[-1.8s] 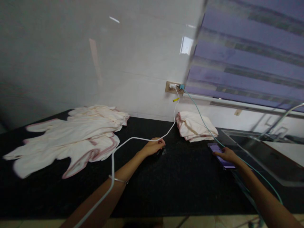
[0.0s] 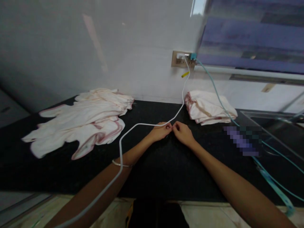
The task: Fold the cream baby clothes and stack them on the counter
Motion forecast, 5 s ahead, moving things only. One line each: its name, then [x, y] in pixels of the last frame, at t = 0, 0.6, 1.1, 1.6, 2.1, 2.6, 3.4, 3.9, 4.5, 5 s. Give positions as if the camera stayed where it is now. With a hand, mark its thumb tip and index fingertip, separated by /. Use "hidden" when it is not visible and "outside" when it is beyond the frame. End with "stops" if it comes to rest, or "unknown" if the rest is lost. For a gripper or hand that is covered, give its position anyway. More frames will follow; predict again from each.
left hand: [174, 128]/[172, 132] [173, 130]/[172, 134] [173, 132]/[171, 136] [172, 133]/[172, 137] [172, 134]/[172, 137] [153, 120]/[152, 119] [141, 118]/[135, 116] [139, 116]/[132, 112] [135, 110]/[131, 107] [126, 111]/[126, 109]
right hand: [174, 127]/[174, 130] [174, 128]/[174, 130] [173, 132]/[174, 135] [173, 134]/[174, 137] [173, 134]/[174, 137] [173, 138]/[173, 141] stops

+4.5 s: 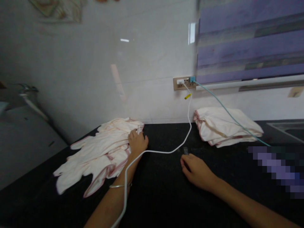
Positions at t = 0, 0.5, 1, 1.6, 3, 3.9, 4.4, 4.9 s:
cream baby garment with pink trim: [105, 146] [105, 145] [123, 149] [126, 150] [140, 154] [150, 161] [146, 156] [147, 156]
left hand: [145, 136]/[141, 134] [137, 138]/[137, 135] [179, 159]/[181, 159] [167, 147]/[164, 143] [181, 154]/[180, 145] [186, 164]/[185, 163] [183, 156]/[180, 148] unknown
right hand: [185, 166]/[184, 169] [185, 166]/[184, 169] [185, 165]/[184, 168] [185, 166]/[184, 168] [192, 151]/[191, 148] [180, 179]/[174, 153] [193, 148]/[193, 148] [181, 168]/[176, 158]

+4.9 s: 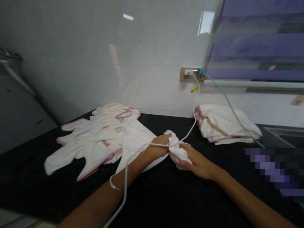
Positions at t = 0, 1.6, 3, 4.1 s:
cream baby garment with pink trim: [147, 146] [164, 154] [176, 152] [174, 148]
right hand: [180, 160]/[175, 151] [175, 165]/[175, 147] [188, 147]/[187, 149] [191, 139]/[192, 147]

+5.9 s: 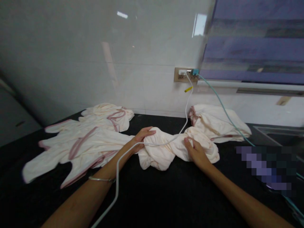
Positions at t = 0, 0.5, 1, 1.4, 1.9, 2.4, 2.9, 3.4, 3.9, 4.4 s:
cream baby garment with pink trim: [169, 147] [172, 155] [179, 169] [177, 167] [175, 157] [174, 155] [173, 159] [173, 156] [173, 158] [172, 159]
left hand: [160, 135]/[157, 135] [169, 152]/[170, 151] [183, 177]/[189, 174] [178, 150]/[180, 149] [198, 193]/[192, 186] [197, 193]/[191, 189] [203, 223]/[190, 213] [199, 205]/[183, 197] [198, 215]/[184, 203] [199, 227]/[185, 213]
right hand: [185, 139]/[183, 146] [184, 140]/[185, 144] [186, 140]/[191, 135] [186, 144]/[186, 141] [186, 138]/[181, 147] [184, 145]/[188, 141] [182, 148]/[187, 146] [187, 137]/[190, 142] [184, 139]/[186, 137] [183, 142]/[184, 141]

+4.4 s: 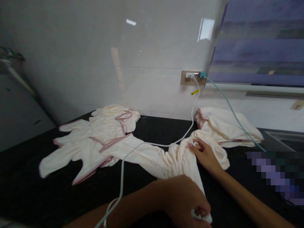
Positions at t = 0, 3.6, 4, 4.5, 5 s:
cream baby garment with pink trim: [179, 162] [166, 201] [165, 200] [162, 205] [161, 208]
left hand: outside/[193, 219] outside outside outside outside
right hand: [189, 145]/[191, 144] [240, 173]/[231, 166] [240, 179]/[231, 171] [234, 186]/[228, 181] [240, 176]/[230, 172]

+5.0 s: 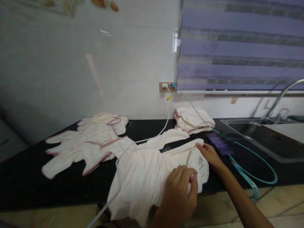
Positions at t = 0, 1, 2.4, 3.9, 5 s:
left hand: [194, 179]/[198, 180] [193, 177]/[198, 169] [183, 186]/[192, 178] [197, 169]/[191, 169] [201, 172]/[194, 172]
right hand: [196, 144]/[194, 146] [197, 144]/[197, 148] [200, 142]/[200, 142] [195, 155]/[198, 137] [196, 155]/[196, 139]

